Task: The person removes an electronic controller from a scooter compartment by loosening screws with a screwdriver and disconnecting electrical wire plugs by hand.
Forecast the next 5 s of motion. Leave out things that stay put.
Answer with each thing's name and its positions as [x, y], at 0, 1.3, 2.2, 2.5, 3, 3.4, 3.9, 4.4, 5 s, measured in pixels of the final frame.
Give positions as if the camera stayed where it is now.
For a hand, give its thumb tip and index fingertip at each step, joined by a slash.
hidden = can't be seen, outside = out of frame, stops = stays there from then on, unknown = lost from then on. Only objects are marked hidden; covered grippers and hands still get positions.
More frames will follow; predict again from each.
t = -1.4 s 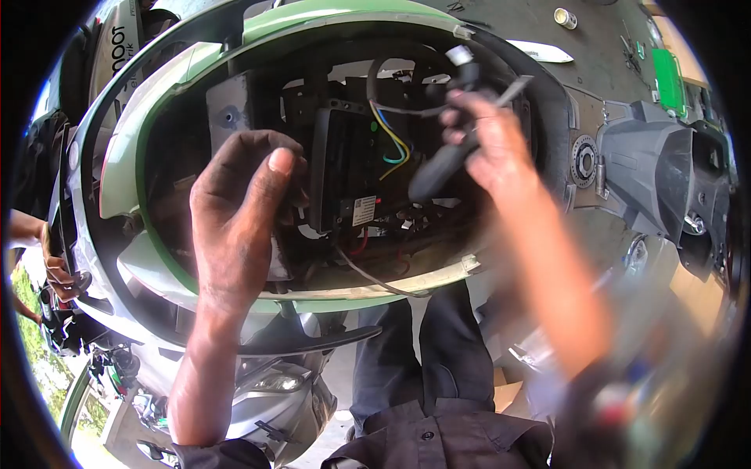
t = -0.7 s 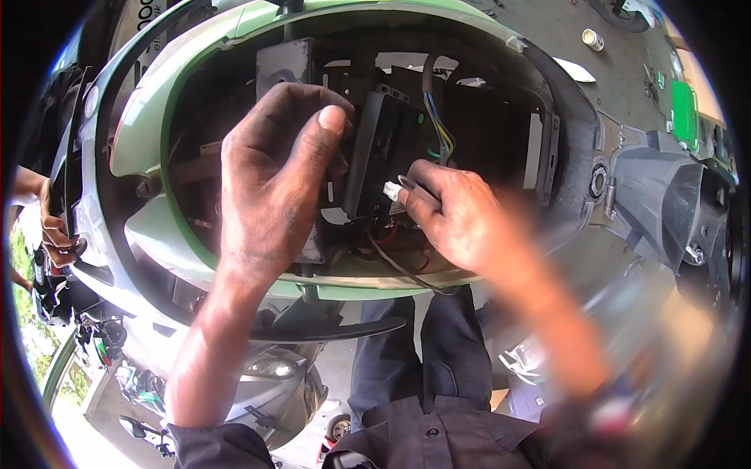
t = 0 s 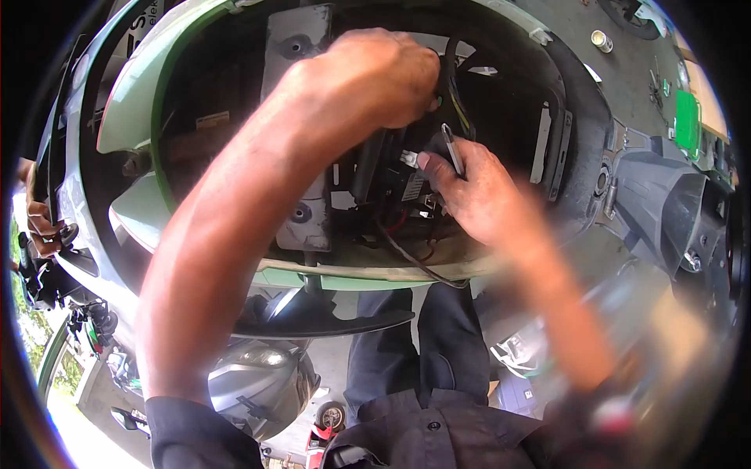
black-handled screwdriver: [462, 176] [564, 191] [523, 163] [568, 210] [488, 182] [526, 169] [543, 218] [500, 141] [550, 186]
black electronic controller box: [390, 158] [403, 142] [418, 130] [400, 126] [399, 130] [407, 125] [408, 127] [415, 128] [419, 134]
gray cable with small white plug: [410, 158] [425, 160] [425, 160] [425, 160] [425, 160] [425, 160] hidden hidden hidden
white plug with red wire: hidden [520, 171] [516, 136] [558, 177] hidden hidden hidden hidden hidden
wire bundle with white connectors: hidden hidden hidden hidden hidden [499, 137] [490, 170] [451, 111] [492, 140]
left hand: [421, 101]/[403, 83] [426, 103]/[423, 75] [430, 116]/[430, 51] [420, 98]/[393, 56] [419, 102]/[389, 56] [416, 99]/[380, 58] [417, 96]/[387, 64] [420, 97]/[404, 77] [442, 108]/[414, 107]
right hand: [425, 161]/[435, 173] [552, 150]/[538, 154] [529, 118]/[516, 121] [573, 161]/[551, 170] [471, 166]/[461, 172] [509, 161]/[511, 157] [503, 185]/[504, 156] [471, 114]/[470, 114] [511, 148]/[507, 158]

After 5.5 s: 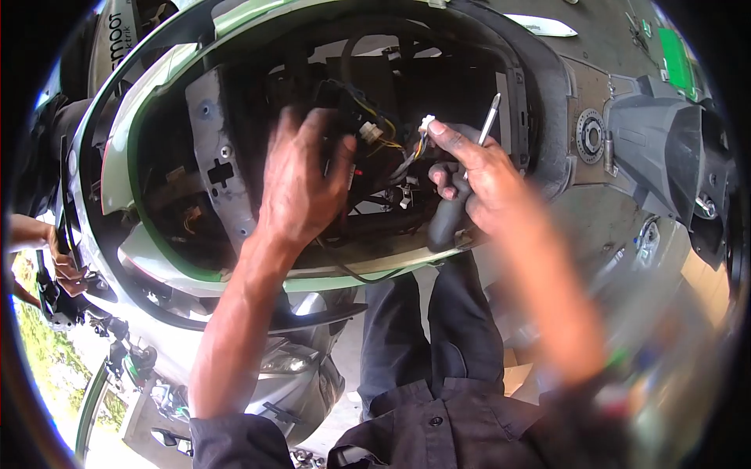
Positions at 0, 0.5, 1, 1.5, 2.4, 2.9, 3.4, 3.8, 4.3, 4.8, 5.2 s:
black-handled screwdriver: [469, 170] [476, 182] [383, 133] [426, 113] [393, 128] [400, 121] [391, 123] [395, 120] [415, 130] [407, 133] [366, 101]
black electronic controller box: [344, 143] [337, 144] [334, 150] [329, 151] [337, 153] [335, 151] [336, 158] [337, 156] [336, 148] stops
wire bundle with white connectors: [401, 131] [407, 147] [344, 113] [333, 103] [335, 105] [342, 98] [335, 111] [341, 103] [363, 95] [352, 100] [334, 106]
left hand: [348, 139]/[336, 119] [314, 107]/[313, 117] [310, 105]/[308, 105] [322, 104]/[313, 104] [323, 108]/[313, 98] [316, 108]/[306, 106] [322, 109]/[334, 105] [319, 112]/[313, 105] [305, 109]/[301, 96] [318, 87]/[310, 81] [322, 149]/[309, 141]
right hand: [436, 119]/[427, 136] [422, 152]/[410, 159] [344, 131]/[374, 108] [368, 92]/[371, 96] [345, 127]/[355, 137] [363, 111]/[374, 119] [339, 117]/[345, 122] [350, 116]/[360, 119] [372, 111]/[368, 115] [350, 113]/[344, 116] [328, 119]/[339, 115]

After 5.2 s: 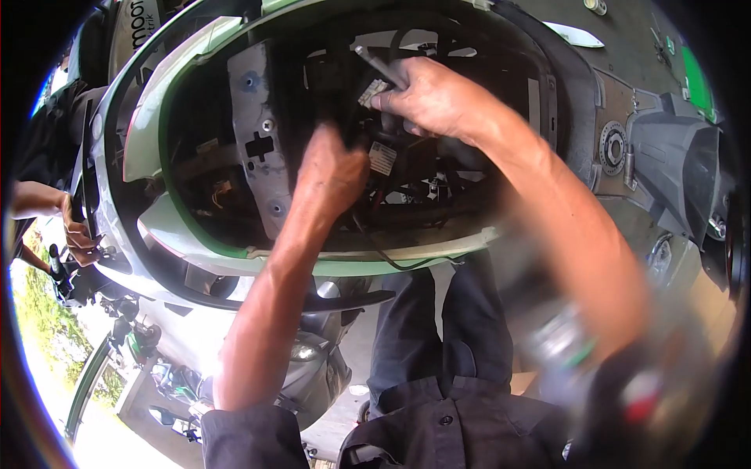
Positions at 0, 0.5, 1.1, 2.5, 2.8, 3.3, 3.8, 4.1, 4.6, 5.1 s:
black-handled screwdriver: [411, 91] [401, 98] [413, 109] [430, 132] [436, 140] [419, 150] [495, 139] [493, 135] [458, 97] [475, 102]
black electronic controller box: [375, 131] [371, 130] [371, 130] [376, 116] [384, 125] [384, 124] [386, 122] [386, 130] [382, 130] [397, 127]
left hand: [361, 135]/[347, 126] [366, 148]/[356, 144] [367, 155]/[351, 136] [370, 140]/[349, 131] [374, 116]/[341, 109] [376, 115]/[342, 103] [380, 112]/[357, 93] [382, 114]/[351, 96] [380, 118]/[350, 99] [413, 116]/[395, 93]
right hand: [372, 104]/[382, 103] [382, 103]/[395, 83] [394, 106]/[395, 91] [412, 126]/[396, 115] [416, 139]/[401, 125] [416, 134]/[398, 120] [475, 115]/[466, 87] [471, 111]/[460, 106] [426, 93]/[434, 105] [426, 78]/[432, 96]

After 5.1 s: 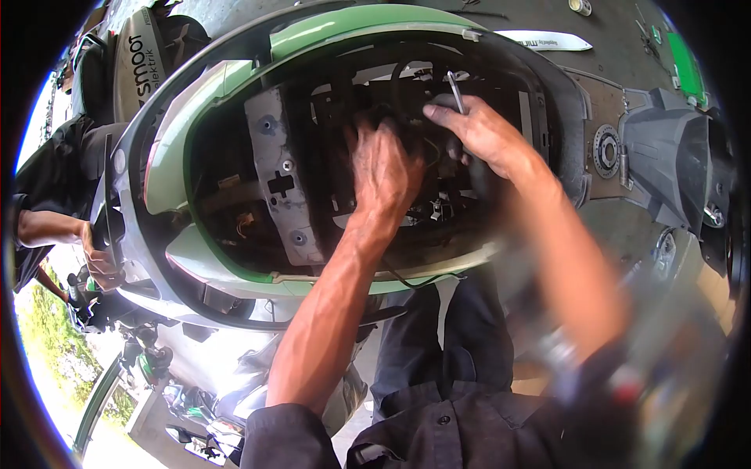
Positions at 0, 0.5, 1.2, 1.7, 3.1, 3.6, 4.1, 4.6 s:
black-handled screwdriver: [469, 131] [438, 112] [436, 111] [456, 123] [463, 133] [466, 136] [458, 137] [449, 137]
black electronic controller box: [401, 158] [400, 148] [385, 159] [399, 157] [397, 166] stops
wire bundle with white connectors: hidden hidden [392, 109] [406, 115] [405, 145] [403, 145] [400, 149] [394, 149]
left hand: [414, 148]/[397, 126] [422, 169]/[406, 132] [396, 116]/[380, 103] [400, 119]/[394, 113] [394, 121]/[401, 104] [385, 121]/[390, 100] [384, 120]/[387, 106] [387, 121]/[388, 107]
right hand: [425, 113]/[431, 128] [399, 112]/[400, 118] [401, 103]/[403, 110] [415, 120]/[420, 128] [419, 132]/[425, 133] [419, 134]/[429, 132] [406, 136]/[422, 136] [402, 137]/[419, 140]

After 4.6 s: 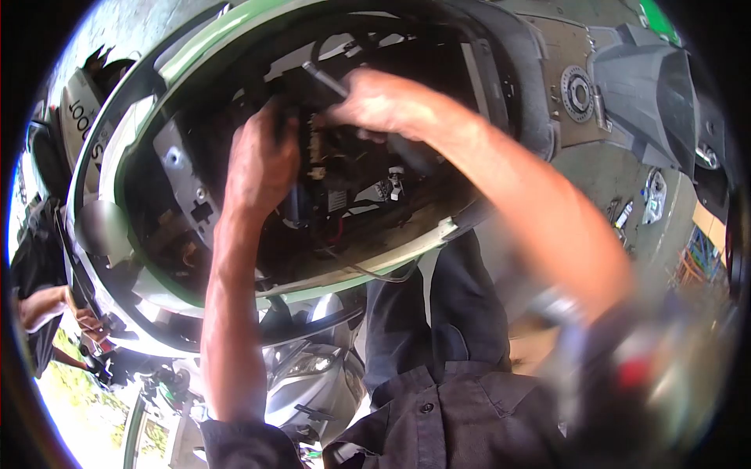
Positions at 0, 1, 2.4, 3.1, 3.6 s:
black electronic controller box: [315, 166] [312, 201] hidden hidden hidden
left hand: [292, 116]/[294, 99] [426, 466]/[425, 462] [432, 343]/[426, 328] unknown
right hand: [314, 128]/[338, 125] [552, 248]/[552, 257] [509, 322]/[505, 318] [634, 409]/[633, 401] [616, 433]/[614, 426]

